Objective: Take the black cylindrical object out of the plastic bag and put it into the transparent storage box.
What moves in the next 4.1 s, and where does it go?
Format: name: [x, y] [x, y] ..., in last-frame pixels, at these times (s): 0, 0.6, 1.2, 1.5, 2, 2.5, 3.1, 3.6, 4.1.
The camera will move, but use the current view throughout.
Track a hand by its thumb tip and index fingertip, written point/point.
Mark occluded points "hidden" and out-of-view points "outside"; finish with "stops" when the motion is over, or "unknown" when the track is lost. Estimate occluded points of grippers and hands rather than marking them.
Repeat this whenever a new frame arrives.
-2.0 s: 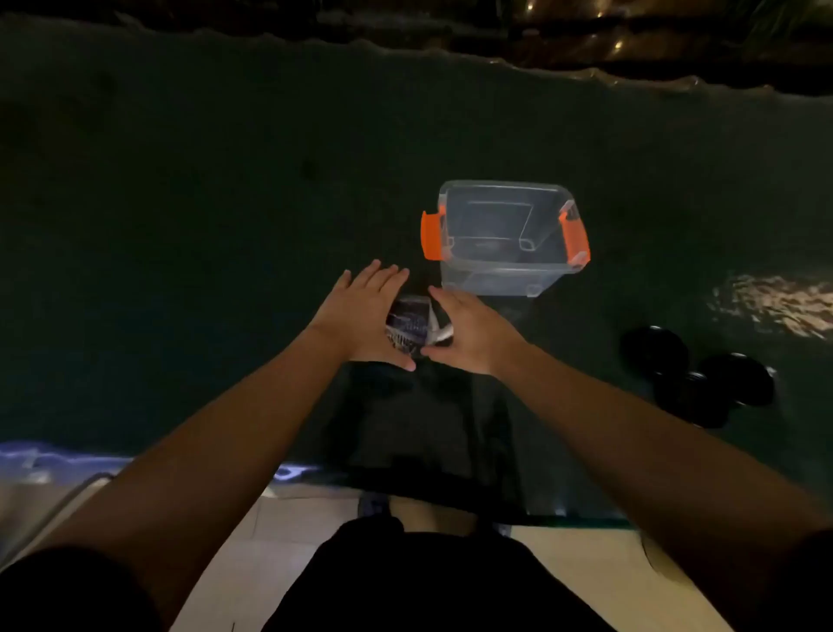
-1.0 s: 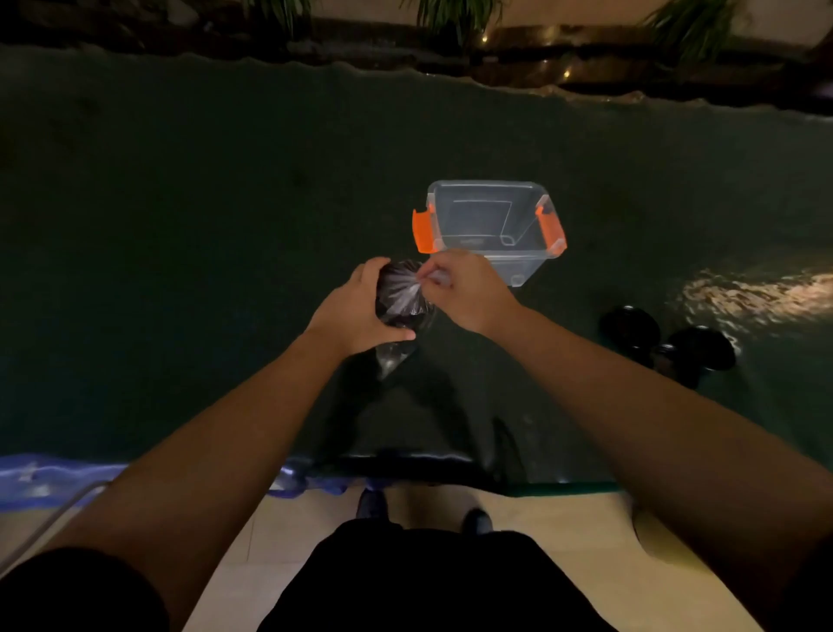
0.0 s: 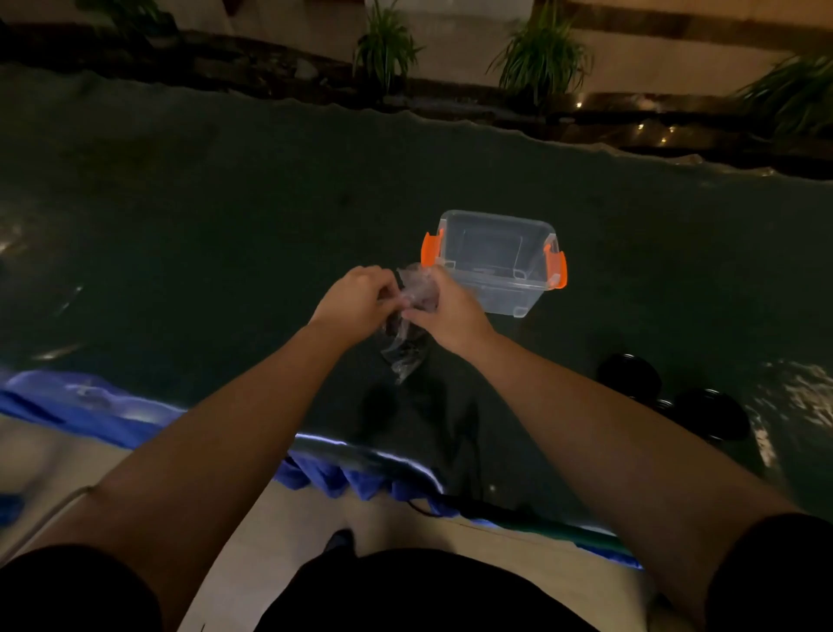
clear plastic bag: [407, 322] [394, 312] [390, 323] [386, 318] [385, 317] [388, 320] [386, 318] [389, 306] [403, 304]
black ribbed cylindrical stack: [406, 339] [394, 325] [390, 330] [388, 329] [384, 324] [385, 311] [380, 312] [380, 313] [398, 314]
left hand: [405, 302]/[392, 302] [358, 279]/[354, 278] [383, 282]/[384, 273] [368, 282]/[380, 261] [365, 264]/[366, 262] [357, 344]/[356, 258] [360, 339]/[362, 239] [321, 311]/[316, 270] [402, 361]/[386, 292]
right hand: [402, 314]/[412, 283] [422, 293]/[425, 299] [424, 287]/[425, 288] [407, 285]/[409, 264] [396, 258]/[400, 263] [420, 324]/[410, 253] [404, 293]/[396, 263] [376, 335]/[372, 278] [376, 347]/[375, 251]

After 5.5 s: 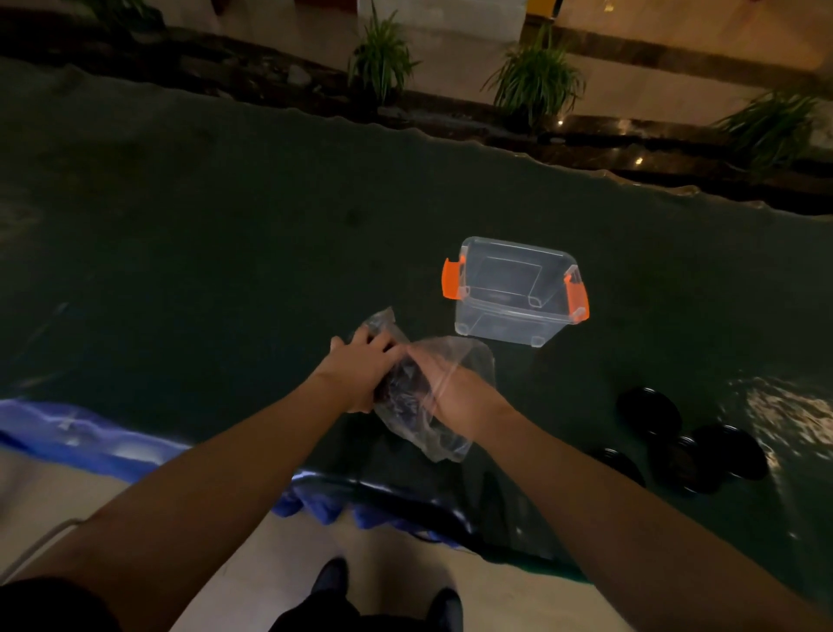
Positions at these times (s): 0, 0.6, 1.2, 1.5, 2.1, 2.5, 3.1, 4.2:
clear plastic bag: [423, 388] [418, 395] [417, 391] [414, 391] [419, 385] [427, 375] [434, 329] [432, 352]
black ribbed cylindrical stack: [409, 386] [411, 399] [412, 402] [411, 400] [439, 411] [487, 416] [502, 288] [485, 288]
black ribbed cylindrical stack: [384, 371] [384, 376] [377, 371] [377, 370] [403, 368] [404, 358] [398, 321] [395, 340]
left hand: [372, 409]/[408, 346] [377, 415]/[396, 346] [380, 385]/[384, 350] [382, 389]/[384, 351] [399, 394]/[401, 348] [393, 368]/[397, 335] [400, 330]/[405, 302] [393, 352]/[385, 314]

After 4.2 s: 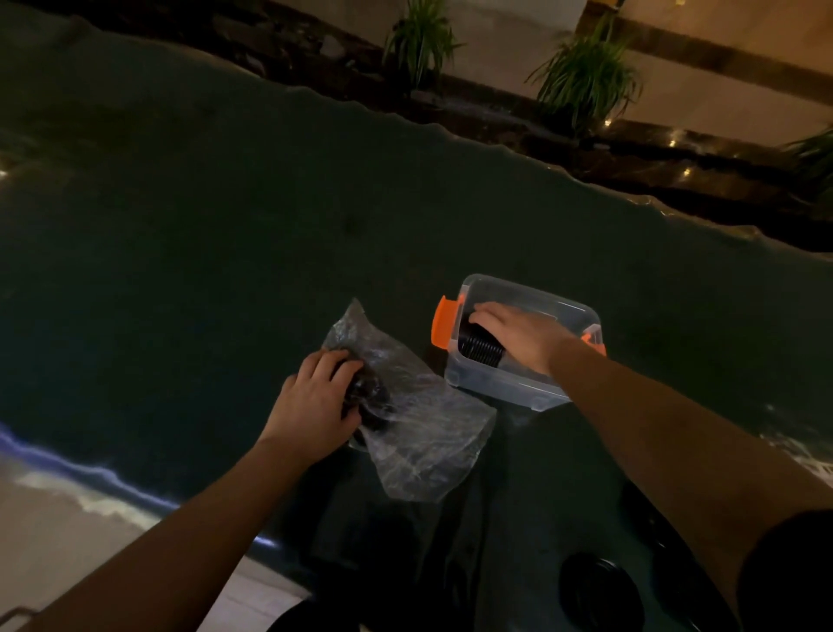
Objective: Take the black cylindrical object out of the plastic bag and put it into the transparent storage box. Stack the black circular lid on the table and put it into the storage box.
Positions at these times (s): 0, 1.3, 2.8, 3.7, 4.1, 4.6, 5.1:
clear plastic bag: [406, 414] [405, 394] [401, 399] [409, 399] [418, 407] [368, 383] [351, 379]
black ribbed cylindrical stack: [364, 395] [355, 391] [346, 392] [358, 408] [377, 415] [403, 472] [481, 412]
left hand: [360, 410]/[358, 360] [352, 416]/[340, 348] [344, 433]/[334, 362] [341, 405]/[340, 349] [342, 401]/[370, 363] [283, 369]/[300, 327] [328, 352]/[300, 310]
right hand: [499, 348]/[470, 316] [455, 495]/[450, 485] [354, 402]/[343, 342] [367, 415]/[360, 374] [381, 435]/[375, 376] [398, 448]/[370, 416] [489, 442]/[468, 372]

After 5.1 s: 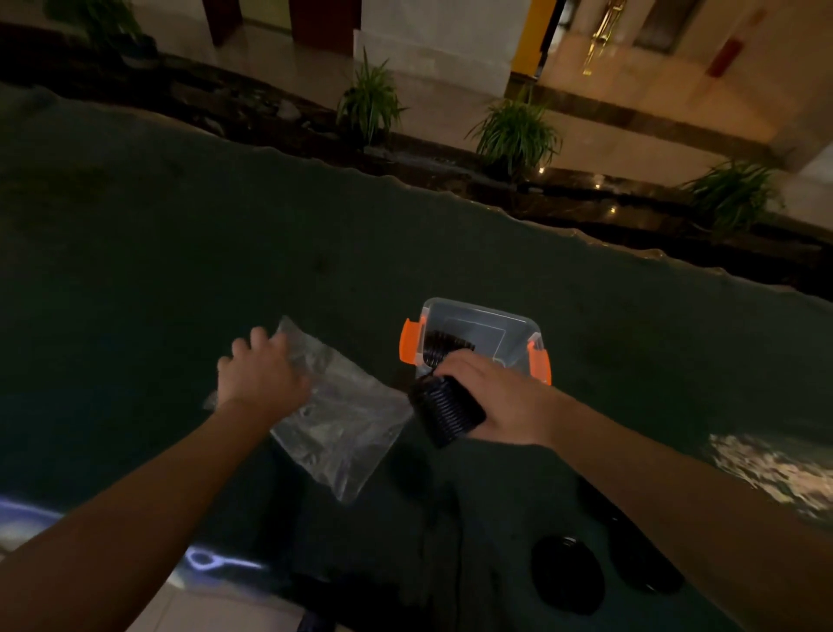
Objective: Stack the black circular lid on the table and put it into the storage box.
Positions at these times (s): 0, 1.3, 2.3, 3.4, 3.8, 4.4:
clear plastic bag: [325, 410] [288, 403] stops
black ribbed cylindrical stack: [446, 408] [489, 371] stops
black round lid: [568, 573] [568, 573] [568, 573] [568, 573] [566, 573] [607, 506]
left hand: [309, 371]/[282, 336] [461, 374]/[444, 331] [463, 369]/[440, 332] [602, 561]/[591, 464] outside/[601, 523] [631, 550]/[632, 470]
right hand: [455, 431]/[432, 373] [508, 372]/[469, 350] [496, 367]/[461, 332] [646, 544]/[683, 484] [640, 598]/[655, 517] [635, 595]/[651, 519]

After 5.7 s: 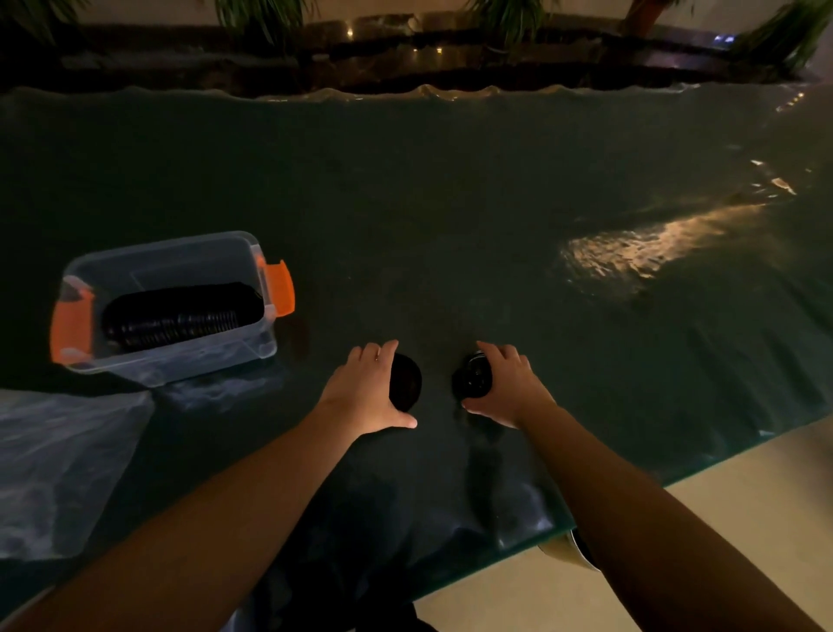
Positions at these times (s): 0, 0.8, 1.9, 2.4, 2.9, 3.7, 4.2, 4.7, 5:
black round lid: [396, 382] [384, 379] [373, 348] [248, 264] [219, 274] [226, 294] [235, 303] hidden hidden
black round lid: [396, 386] [384, 385] [373, 352] [249, 264] [218, 274] [226, 294] [234, 303] hidden hidden
black round lid: [479, 374] [381, 376] [364, 344] [230, 262] [200, 271] [210, 292] [221, 302] hidden hidden
black round lid: [479, 378] [383, 378] [372, 347] [244, 263] [214, 273] [222, 293] [231, 303] hidden hidden
left hand: [416, 424]/[392, 340] [358, 432]/[332, 347] [183, 349]/[132, 256] [251, 328]/[246, 268] [250, 322]/[245, 304] [233, 335]/[228, 271] [240, 336]/[228, 289] [117, 313]/[104, 249] outside
right hand: [464, 406]/[480, 341] [366, 413]/[380, 330] [357, 394]/[355, 360] [219, 302]/[224, 264] [188, 295]/[196, 270] [214, 293]/[217, 290] [215, 305]/[231, 296] [183, 317]/[174, 301] [25, 338]/[57, 254]

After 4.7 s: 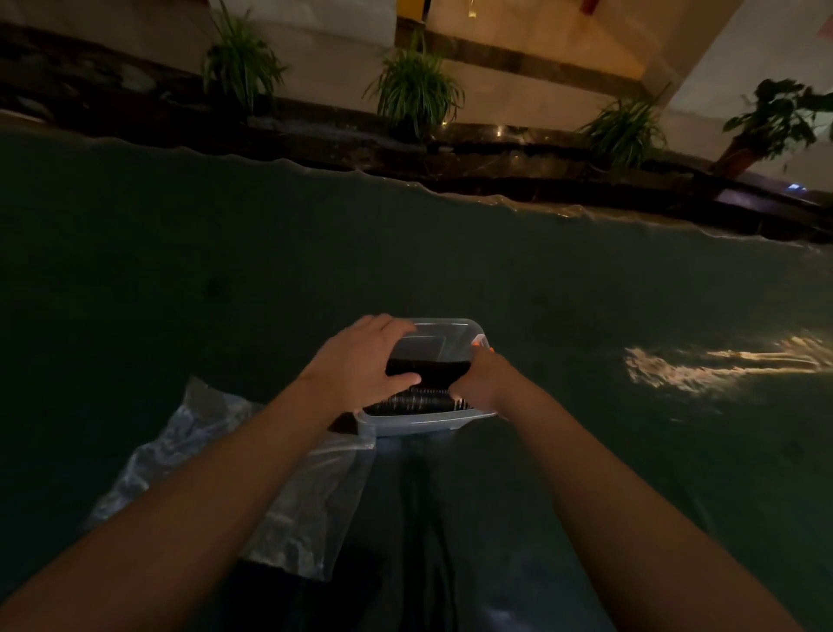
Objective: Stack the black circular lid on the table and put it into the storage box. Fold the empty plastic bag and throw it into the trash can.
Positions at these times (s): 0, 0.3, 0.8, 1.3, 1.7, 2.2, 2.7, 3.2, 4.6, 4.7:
clear plastic bag: [254, 482] [254, 482] [262, 486] [261, 486] [278, 487] [284, 490] [284, 449] [278, 432] [502, 24] hidden
left hand: [417, 377]/[412, 323] [324, 391]/[307, 325] [221, 522]/[238, 421] [246, 533]/[239, 427] [255, 494]/[235, 415] [271, 439]/[268, 434] [234, 433]/[219, 455] [163, 424]/[219, 466] unknown
right hand: [457, 390]/[453, 375] [382, 391]/[406, 328] [236, 492]/[269, 421] [244, 505]/[286, 435] [283, 493]/[325, 434] [330, 517]/[354, 458] [389, 534]/[395, 479] [389, 450]/[397, 351] unknown

